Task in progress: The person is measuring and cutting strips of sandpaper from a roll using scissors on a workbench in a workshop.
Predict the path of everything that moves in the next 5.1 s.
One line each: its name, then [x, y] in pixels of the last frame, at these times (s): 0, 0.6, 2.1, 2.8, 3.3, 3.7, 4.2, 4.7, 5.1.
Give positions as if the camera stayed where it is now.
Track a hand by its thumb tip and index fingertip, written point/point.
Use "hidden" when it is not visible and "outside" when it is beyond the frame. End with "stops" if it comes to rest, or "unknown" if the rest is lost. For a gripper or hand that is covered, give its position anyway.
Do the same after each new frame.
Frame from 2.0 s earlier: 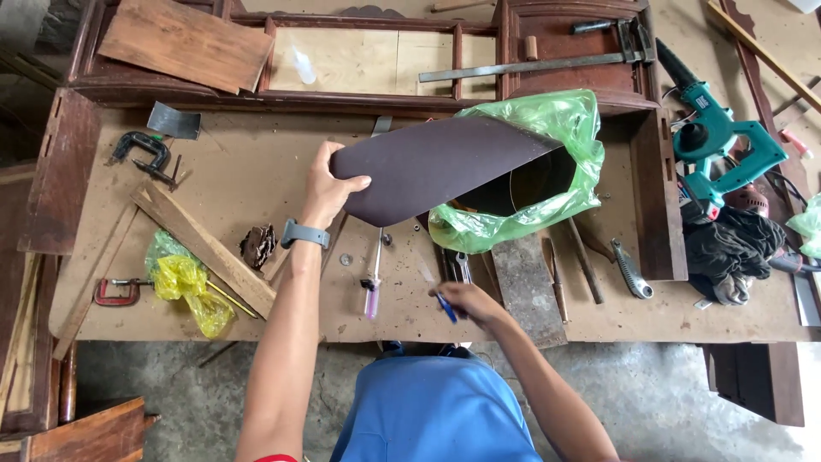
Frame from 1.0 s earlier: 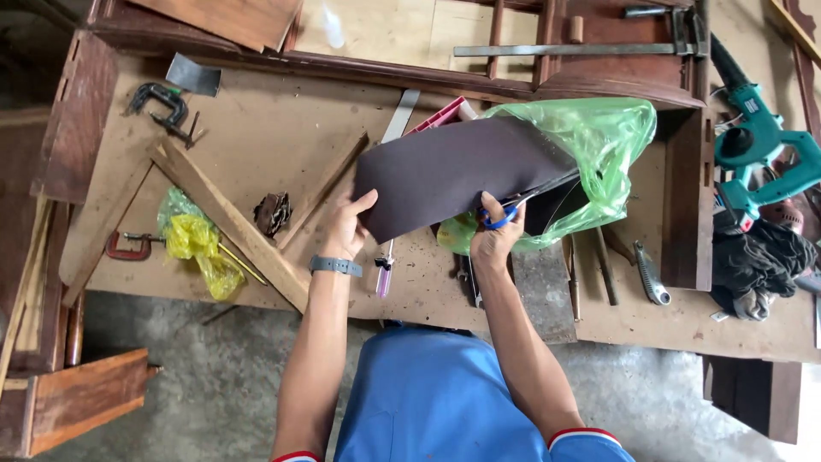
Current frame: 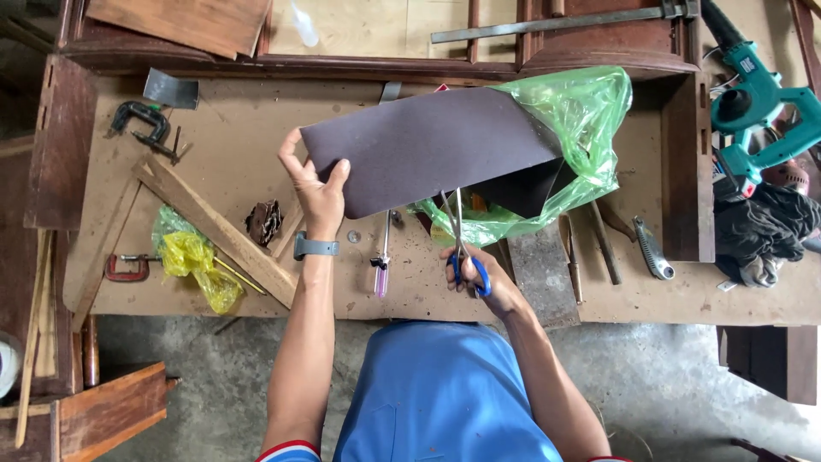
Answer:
blue-handled scissors: [460, 250] [464, 214] [471, 206] [461, 206] [460, 214] [462, 212] [464, 212] [467, 207] [466, 197]
left hand: [345, 160]/[299, 130] [329, 174]/[275, 137] [343, 186]/[288, 135] [317, 217]/[333, 196] [406, 176]/[403, 174] [404, 185]/[413, 189] [407, 181]/[422, 189] [411, 182]/[436, 196] [413, 179]/[436, 198]
right hand: [463, 258]/[443, 256] [461, 214]/[448, 219] [471, 206]/[454, 210] [454, 210]/[448, 215] [447, 215]/[442, 221] [448, 215]/[445, 222] [448, 216]/[450, 220] [451, 209]/[458, 227] [446, 199]/[456, 220]

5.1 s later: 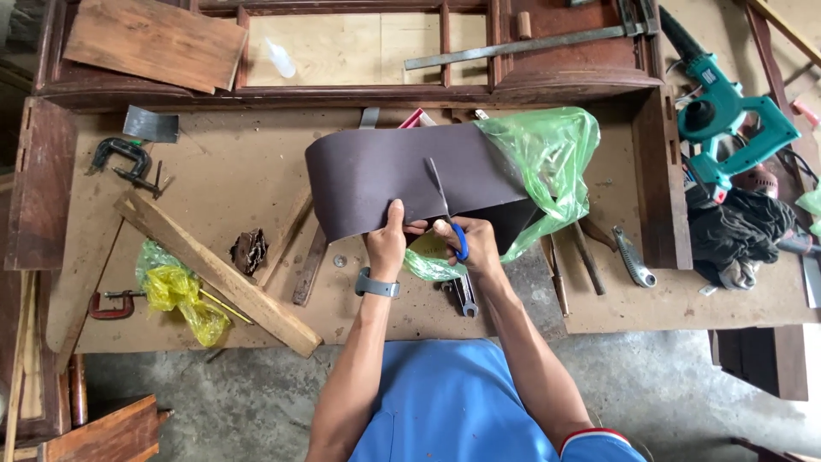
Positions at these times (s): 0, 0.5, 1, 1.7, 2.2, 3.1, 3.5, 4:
blue-handled scissors: [450, 219] [454, 210] [459, 202] [456, 195] [455, 188] [475, 167] [445, 160] [425, 165]
sandpaper roll in a green plastic bag: [488, 180] [494, 181] [499, 182] [505, 183] [502, 187] [511, 182] stops
curled sandpaper sheet: hidden hidden [398, 176] [391, 178] [396, 184] [373, 201] [386, 228] [356, 213]
left hand: [398, 203]/[422, 220] [403, 209]/[427, 226] [405, 207]/[423, 220] [408, 208]/[427, 223] [410, 212]/[428, 231] [384, 233]/[373, 213] [365, 275]/[371, 242] [324, 205]/[309, 148]
right hand: [431, 222]/[442, 242] [439, 210]/[445, 232] [440, 211]/[439, 212] [431, 215]/[441, 213] [434, 205]/[437, 204] [456, 173]/[442, 162] [416, 188]/[419, 160] [395, 192]/[396, 157]

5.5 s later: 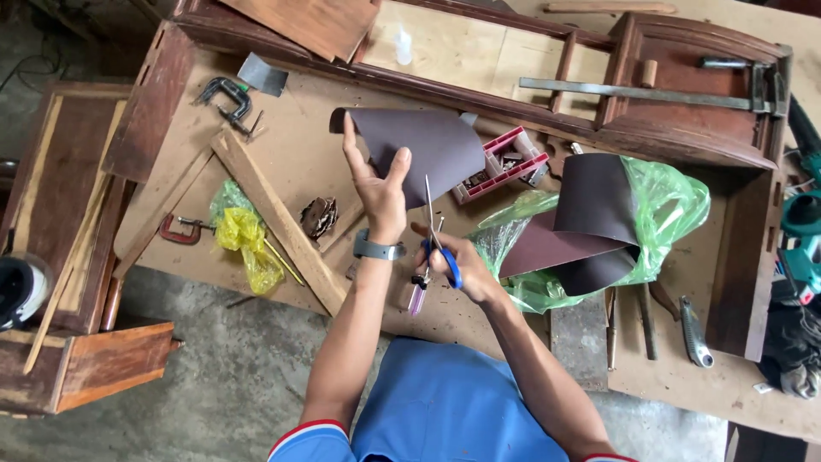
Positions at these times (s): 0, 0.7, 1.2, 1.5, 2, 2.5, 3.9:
blue-handled scissors: [435, 240] [450, 224] [449, 224] [447, 225] [448, 227] [449, 230] [459, 222]
curled sandpaper sheet: [423, 151] [447, 143] [447, 141] [447, 139] [440, 142] [439, 146] [473, 163]
left hand: [402, 148]/[341, 118] [416, 163]/[377, 121] [419, 158]/[381, 114] [414, 155]/[378, 118] [412, 156]/[373, 117] [412, 158]/[376, 119] [444, 184]/[412, 135]
right hand: [430, 261]/[414, 256] [438, 230]/[432, 245] [443, 230]/[427, 238] [443, 231]/[425, 236] [441, 236]/[428, 229] [433, 243]/[431, 237] [438, 229]/[437, 234]

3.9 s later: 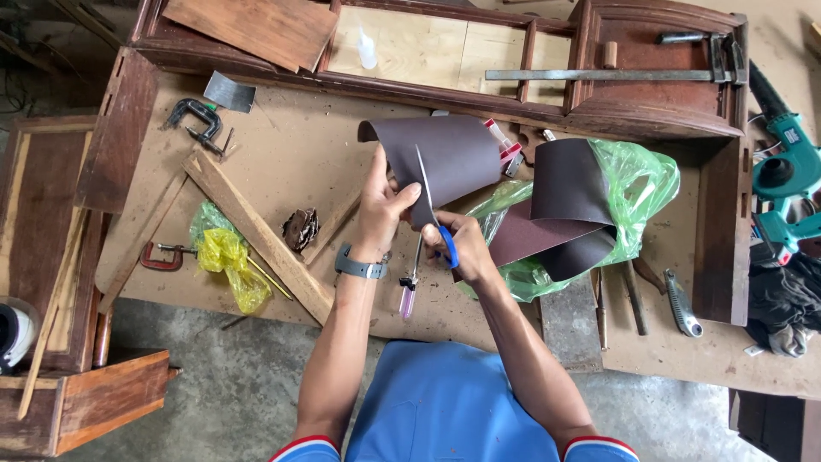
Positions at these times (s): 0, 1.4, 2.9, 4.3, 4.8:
blue-handled scissors: [435, 221] [435, 231] [419, 228] [387, 216] [381, 216]
curled sandpaper sheet: [443, 160] [450, 173] [426, 176] [402, 174] [398, 187]
narrow sandpaper strip: hidden [415, 212] [407, 221] [384, 226] [378, 236]
left hand: [416, 184]/[379, 139] [406, 182]/[400, 157] [385, 176]/[372, 156] [376, 198]/[374, 181] [375, 210]/[372, 203]
right hand: [414, 230]/[414, 235] [414, 257]/[413, 241] [404, 241]/[401, 232] [383, 224]/[375, 218] [374, 232]/[374, 229]

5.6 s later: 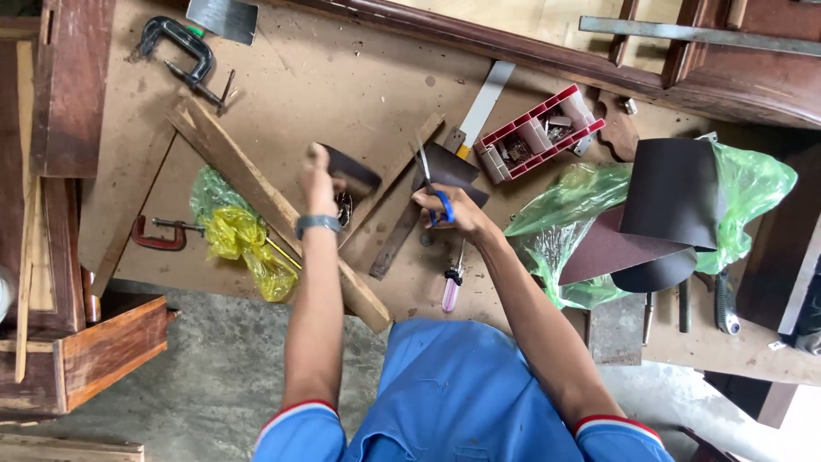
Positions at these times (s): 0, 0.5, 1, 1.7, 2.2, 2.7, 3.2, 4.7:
blue-handled scissors: [430, 189] [482, 240] [467, 281] [468, 287] [497, 284] [482, 271] [495, 281] [496, 290]
curled sandpaper sheet: [452, 175] [433, 221] [451, 184] [444, 206] [487, 210] [498, 198] [505, 210] [502, 221]
narrow sandpaper strip: [349, 168] [359, 103] stops
left hand: [320, 149]/[318, 159] [408, 218]/[379, 199] [412, 212]/[411, 214] [408, 226]/[409, 213] [439, 211]/[444, 210] [418, 206]/[436, 215] [421, 210]/[437, 225] [415, 213]/[429, 232]
right hand: [413, 193]/[415, 198] [465, 255]/[461, 235] [451, 295]/[448, 288] [450, 300]/[440, 282] [482, 291]/[469, 279] [467, 281]/[464, 280] [477, 287]/[476, 298] [477, 292]/[472, 300]

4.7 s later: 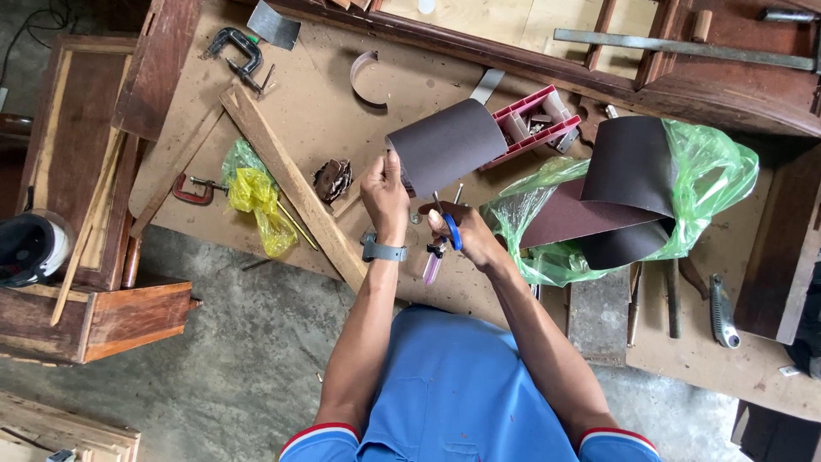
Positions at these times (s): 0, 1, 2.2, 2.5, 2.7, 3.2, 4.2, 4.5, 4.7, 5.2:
blue-handled scissors: [445, 218] [434, 211] [427, 221] [430, 212] [429, 208] [430, 201] [439, 181] [440, 193] [449, 172] [438, 179]
curled sandpaper sheet: [446, 146] [416, 138] [393, 124] [400, 120] [400, 120] [410, 122] [414, 85] [412, 98] [411, 102] [427, 120]
left hand: [386, 154]/[398, 175] [382, 140]/[386, 148] [352, 109]/[358, 107] [358, 108]/[363, 104] [360, 108]/[369, 107] [370, 114]/[382, 117] [389, 85]/[386, 97] [377, 77]/[378, 84] [371, 83]/[380, 87] [394, 91]/[397, 92]
right hand: [424, 212]/[426, 231] [411, 217]/[418, 221] [413, 236]/[414, 225] [410, 226]/[413, 222] [412, 222]/[418, 222] [409, 214]/[427, 210] [441, 219]/[460, 122] [434, 217]/[433, 166] [459, 157]/[433, 138] [447, 166]/[423, 169]

